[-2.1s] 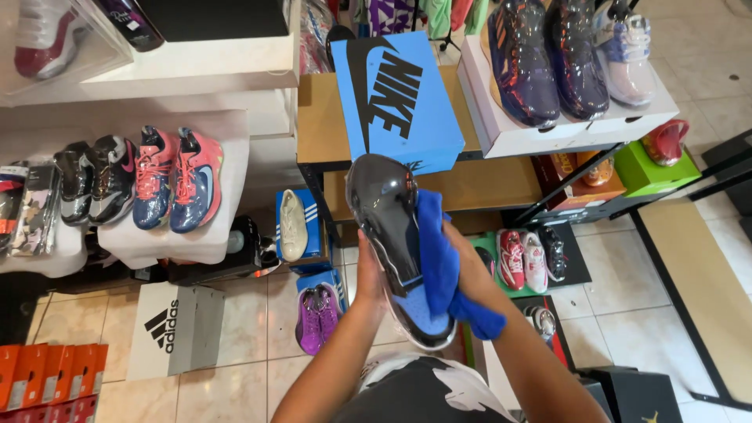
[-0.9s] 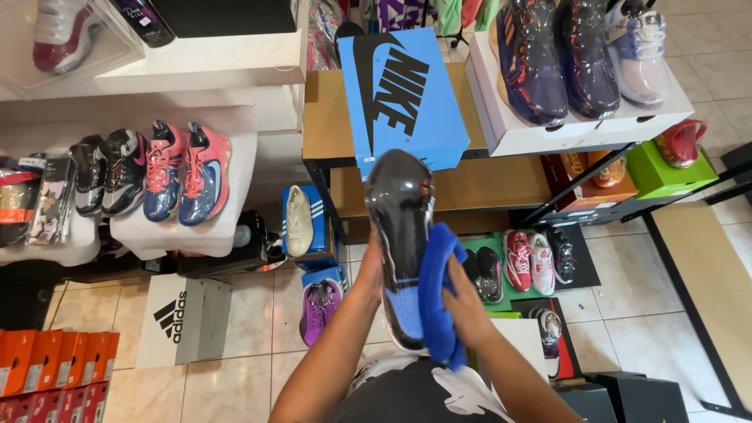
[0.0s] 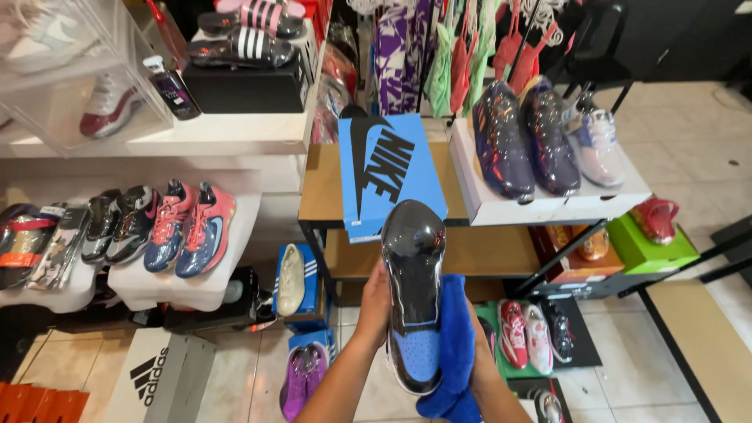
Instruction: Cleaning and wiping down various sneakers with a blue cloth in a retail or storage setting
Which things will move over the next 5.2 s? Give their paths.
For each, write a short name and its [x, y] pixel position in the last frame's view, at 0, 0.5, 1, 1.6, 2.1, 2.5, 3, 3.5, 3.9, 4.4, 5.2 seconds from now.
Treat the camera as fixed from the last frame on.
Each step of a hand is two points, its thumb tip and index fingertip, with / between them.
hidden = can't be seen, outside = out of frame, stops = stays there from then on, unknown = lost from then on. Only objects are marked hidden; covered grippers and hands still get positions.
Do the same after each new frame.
black and blue wrapped sneaker: [414, 294] [396, 211] [382, 161] [378, 157] [388, 143] [383, 146] [384, 143] [371, 146] [310, 162] [310, 203] [320, 192]
blue cloth: [454, 350] [432, 259] [407, 197] [414, 193] [469, 170] [407, 194] [405, 199] [396, 197] [338, 202] [368, 185] [402, 176]
left hand: [389, 264]/[394, 248] [372, 200]/[371, 189] [359, 149]/[361, 142] [393, 159]/[353, 137] [400, 150]/[363, 130] [355, 167]/[352, 162] [388, 152]/[365, 146] [376, 155]/[359, 162] [311, 173]/[303, 180] [303, 203]/[298, 205] [350, 233]/[337, 242]
right hand: [449, 300]/[450, 273] [431, 229]/[436, 209] [401, 169]/[407, 156] [411, 162]/[409, 152] [438, 151]/[443, 136] [410, 184]/[411, 163] [407, 182]/[407, 160] [397, 183]/[394, 155] [342, 188]/[338, 160] [371, 171]/[377, 146] [389, 179]/[400, 146]

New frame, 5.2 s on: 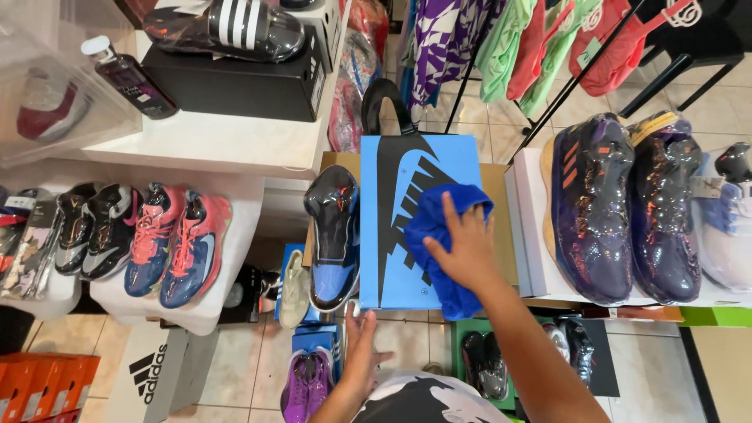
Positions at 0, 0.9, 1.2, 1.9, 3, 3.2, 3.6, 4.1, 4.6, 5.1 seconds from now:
blue cloth: [444, 237] [433, 259] [420, 174] [483, 177] [513, 296] [513, 275] [499, 245] [513, 306] [482, 305] [444, 305]
blue Nike shoebox: [423, 221] [439, 226] [438, 227] [443, 225] [441, 230] [441, 226] [444, 223] [444, 224] [444, 214] [443, 213]
left hand: [369, 312]/[351, 300] [392, 300]/[373, 283] [393, 297]/[374, 282] [392, 297]/[375, 283] [394, 296]/[375, 281] [388, 297]/[384, 285] [439, 266]/[435, 246] [444, 311]/[443, 251] [432, 306]/[442, 260] [429, 268]/[440, 256]
right hand: [426, 239]/[446, 193] [425, 265]/[415, 228] [412, 167]/[413, 139] [493, 156]/[494, 143] [524, 270]/[519, 247] [508, 250]/[501, 249] [491, 221]/[502, 203] [510, 272]/[500, 258] [488, 308]/[521, 300] [439, 311]/[455, 306]

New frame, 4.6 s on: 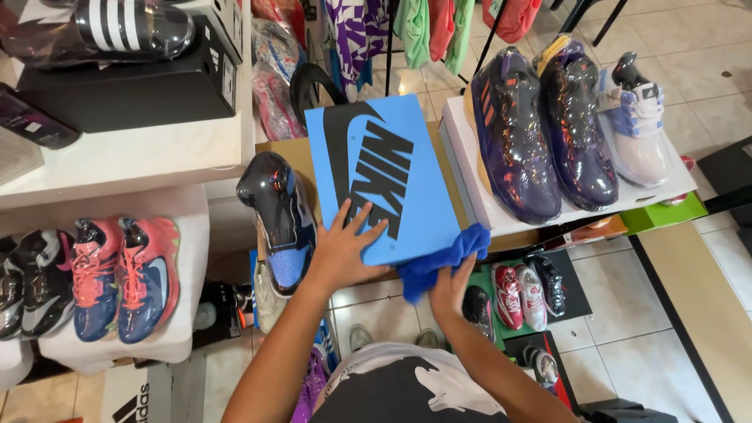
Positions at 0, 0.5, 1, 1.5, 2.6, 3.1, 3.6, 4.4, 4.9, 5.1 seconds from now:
blue cloth: [441, 261] [407, 270] [404, 272] [407, 279] [418, 237] [357, 212] [343, 213] [323, 208] [326, 113] [359, 114]
blue Nike shoebox: [383, 182] [381, 181] [379, 179] [379, 181] [367, 175] [368, 178] [379, 176] [399, 185] stops
left hand: [388, 271]/[387, 226] [376, 235]/[385, 222] [370, 236]/[385, 221] [369, 239]/[382, 224] [370, 242]/[384, 230] [382, 226]/[341, 179] [340, 226]/[320, 201] [317, 209]/[332, 208] [309, 88]/[328, 101] [365, 94]/[353, 102]
right hand: [447, 261]/[475, 246] [403, 277]/[416, 268] [396, 278]/[404, 264] [422, 277]/[431, 266] [418, 232]/[412, 211] [376, 185]/[373, 154] [437, 226]/[443, 206] [454, 236]/[459, 216] [453, 238]/[452, 221] [453, 238]/[453, 220]

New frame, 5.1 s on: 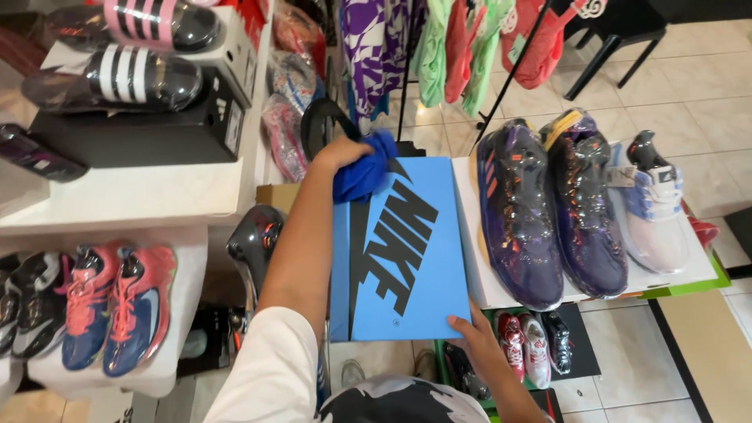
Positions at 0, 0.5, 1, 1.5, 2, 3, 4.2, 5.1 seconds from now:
black and blue wrapped sneaker: [253, 256] [253, 256] [253, 256] [253, 256] [253, 256] [253, 256] [265, 274] [405, 216]
blue cloth: [367, 168] [420, 169] [438, 172] [409, 281] [408, 229] [410, 263] [414, 250] [429, 270]
left hand: [374, 151]/[362, 155] [434, 148]/[418, 159] [449, 158]/[445, 154] [398, 285]/[398, 265] [401, 228]/[403, 224] [385, 261]/[394, 247] [286, 271]/[224, 256] [428, 224]/[372, 181]
right hand: [451, 315]/[454, 289] [451, 312]/[456, 286] [451, 303]/[458, 288] [451, 327]/[440, 316] [446, 322]/[447, 329] [457, 353]/[463, 344] [384, 269]/[387, 233] [428, 242]/[445, 208]

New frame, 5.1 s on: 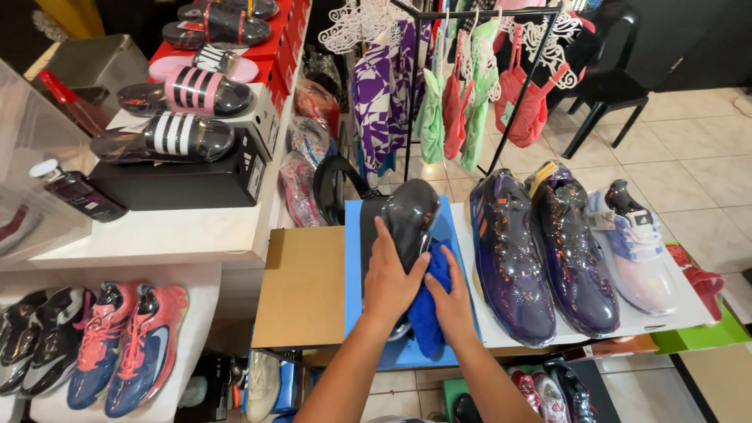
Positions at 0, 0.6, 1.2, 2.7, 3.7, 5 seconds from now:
blue cloth: [430, 303] [462, 282] [428, 277] outside outside outside
left hand: [427, 257]/[376, 217] [413, 261]/[378, 231] [413, 258]/[380, 225] outside outside outside
right hand: [429, 275]/[444, 245] [474, 266]/[474, 258] [413, 267]/[441, 231] outside outside outside

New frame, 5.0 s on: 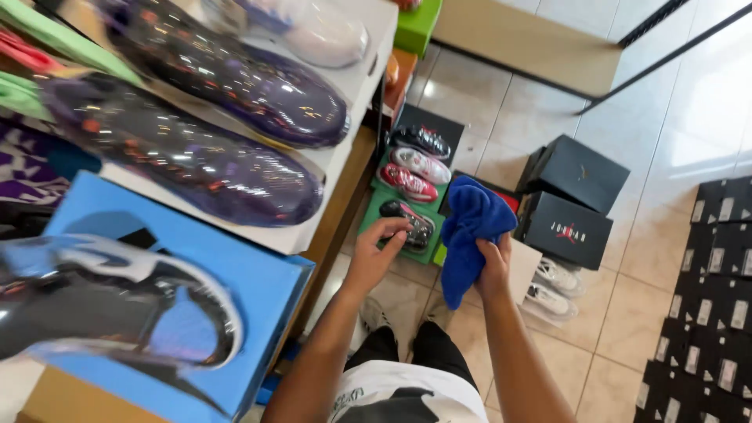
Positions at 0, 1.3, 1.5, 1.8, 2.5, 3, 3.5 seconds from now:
blue cloth: [472, 233] [412, 258] [413, 268] [414, 275] [415, 303] [432, 337] [505, 357]
green shoebox with black Puma sneakers: [404, 227] [405, 221] [406, 223] [400, 228] [392, 250] [397, 278] [451, 302]
left hand: [406, 232]/[410, 221] [379, 211]/[367, 213] [376, 213]/[367, 214] [372, 216]/[362, 216] [361, 239]/[353, 238] [355, 270]/[343, 270] [392, 304]/[388, 305]
right hand: [478, 239]/[486, 224] [413, 258]/[414, 234] [427, 250]/[433, 255] [423, 253]/[423, 249] [419, 281]/[419, 284] [433, 307]/[433, 308] [506, 329]/[506, 325]

